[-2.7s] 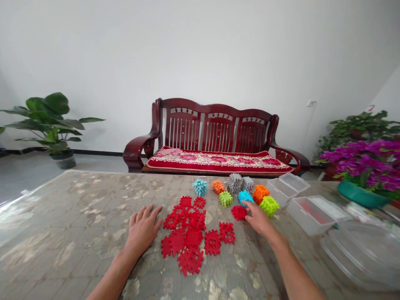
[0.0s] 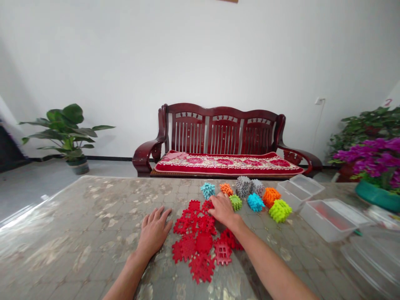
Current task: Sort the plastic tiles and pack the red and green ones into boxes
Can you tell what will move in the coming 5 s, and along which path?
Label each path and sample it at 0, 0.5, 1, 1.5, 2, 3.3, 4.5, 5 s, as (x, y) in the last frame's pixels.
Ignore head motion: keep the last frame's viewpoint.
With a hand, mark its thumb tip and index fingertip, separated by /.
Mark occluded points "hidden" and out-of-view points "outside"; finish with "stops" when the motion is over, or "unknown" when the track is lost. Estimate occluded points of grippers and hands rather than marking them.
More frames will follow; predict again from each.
red square plastic tile: (209, 206) (223, 205) (223, 204) (223, 205) (221, 205) hidden (223, 205) (223, 205)
red square plastic tile: (194, 207) (194, 207) (194, 207) (194, 207) (194, 207) (209, 210) (248, 222) (248, 223)
right hand: (210, 209)/(211, 202) (227, 204)/(222, 192) (224, 211)/(218, 193) (227, 213)/(216, 196) (224, 213)/(216, 199) (216, 206)/(212, 207) (253, 222)/(242, 220) (251, 231)/(245, 215)

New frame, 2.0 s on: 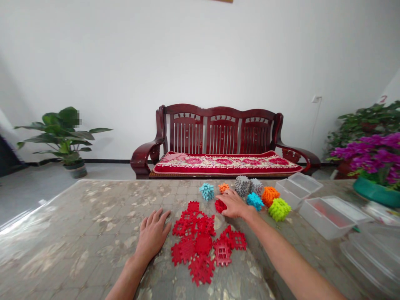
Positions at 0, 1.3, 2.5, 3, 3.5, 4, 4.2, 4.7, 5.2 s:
red square plastic tile: (193, 208) (208, 211) (248, 221) (248, 223) (246, 221) (222, 202) stops
left hand: (167, 223)/(169, 212) (167, 223)/(169, 212) (186, 221)/(190, 213) (220, 236)/(224, 223) (189, 221)/(193, 208) (159, 221)/(162, 214) stops
right hand: (224, 213)/(215, 199) (215, 206)/(211, 208) (252, 222)/(241, 220) (250, 231)/(244, 214) (249, 227)/(241, 212) (225, 206)/(219, 193) (224, 209)/(219, 193) (224, 211)/(215, 192) (206, 215)/(197, 210)

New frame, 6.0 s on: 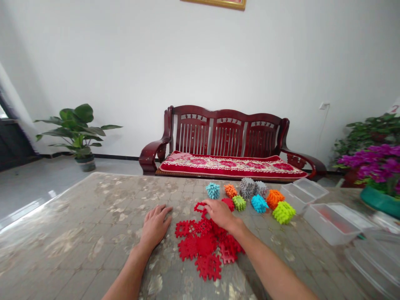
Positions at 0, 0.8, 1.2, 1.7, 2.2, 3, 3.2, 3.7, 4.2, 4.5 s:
red tile with round hole: (201, 207) (246, 221) (246, 222) (228, 199) stops
red window-pattern tile: hidden (219, 226) (219, 226) (219, 226) (219, 226) (225, 220) (240, 218) (255, 230) (256, 232) (251, 224)
right hand: (206, 206)/(201, 204) (249, 229)/(242, 214) (249, 227)/(240, 211) (231, 204)/(224, 190) (231, 206)/(223, 192) (229, 227)/(221, 209) (248, 225)/(234, 211) (255, 233)/(250, 230) (263, 242)/(249, 223) (255, 230)/(244, 212)

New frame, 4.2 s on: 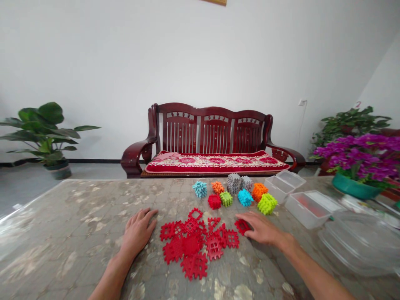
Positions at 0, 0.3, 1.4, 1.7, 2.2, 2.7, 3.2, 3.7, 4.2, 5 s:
red window-pattern tile: (242, 226) (237, 219) (214, 199) (214, 199) (214, 199) (214, 199) (214, 199) hidden hidden hidden
red square cutout tile: (231, 238) (231, 238) (231, 238) (233, 239) (236, 223) (241, 224) (236, 210) (216, 194) (215, 197) (215, 197)
right hand: (248, 234)/(236, 217) (241, 224)/(231, 208) (216, 213)/(210, 212) (235, 242)/(223, 217) (240, 231)/(234, 221) (247, 231)/(238, 212) (239, 216)/(232, 198) (221, 200)/(211, 184) (219, 217)/(210, 212) (194, 225)/(187, 225)

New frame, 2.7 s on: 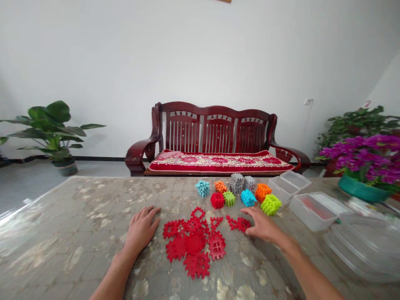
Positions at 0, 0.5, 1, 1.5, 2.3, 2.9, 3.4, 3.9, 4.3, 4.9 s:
red square cutout tile: (244, 224) (239, 210) (218, 194) (217, 197) (217, 197) (217, 197) (217, 197) (217, 197) hidden hidden
red square cutout tile: (194, 226) (194, 226) (194, 226) (194, 226) (194, 222) (234, 213) (244, 216) (237, 203) (218, 195) (216, 196)
right hand: (250, 232)/(241, 212) (241, 217)/(235, 198) (224, 200)/(214, 184) (221, 217)/(212, 212) (197, 224)/(190, 224) (238, 205)/(232, 203) (248, 224)/(243, 208) (241, 210)/(235, 193) (224, 198)/(215, 183) (220, 208)/(211, 184)

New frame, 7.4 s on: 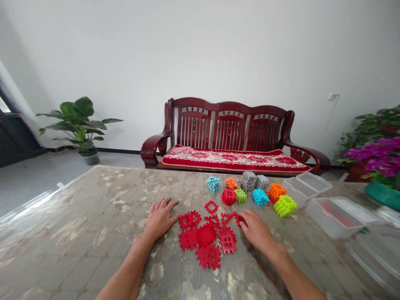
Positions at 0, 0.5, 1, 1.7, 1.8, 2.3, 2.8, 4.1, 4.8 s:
red open-frame tile: hidden hidden hidden (249, 227) (249, 227) (246, 221) (241, 194) (229, 193) hidden
solid red square tile: (206, 234) (206, 234) (205, 223) (244, 216) (244, 216) (244, 216) (244, 216) (243, 214) (230, 190)
right hand: (243, 222)/(237, 218) (221, 224)/(207, 214) (211, 228)/(199, 220) (255, 218)/(250, 206) (254, 225)/(248, 213) (250, 229)/(243, 214) (242, 201)/(237, 185) (245, 220)/(240, 206) (232, 194)/(227, 179)

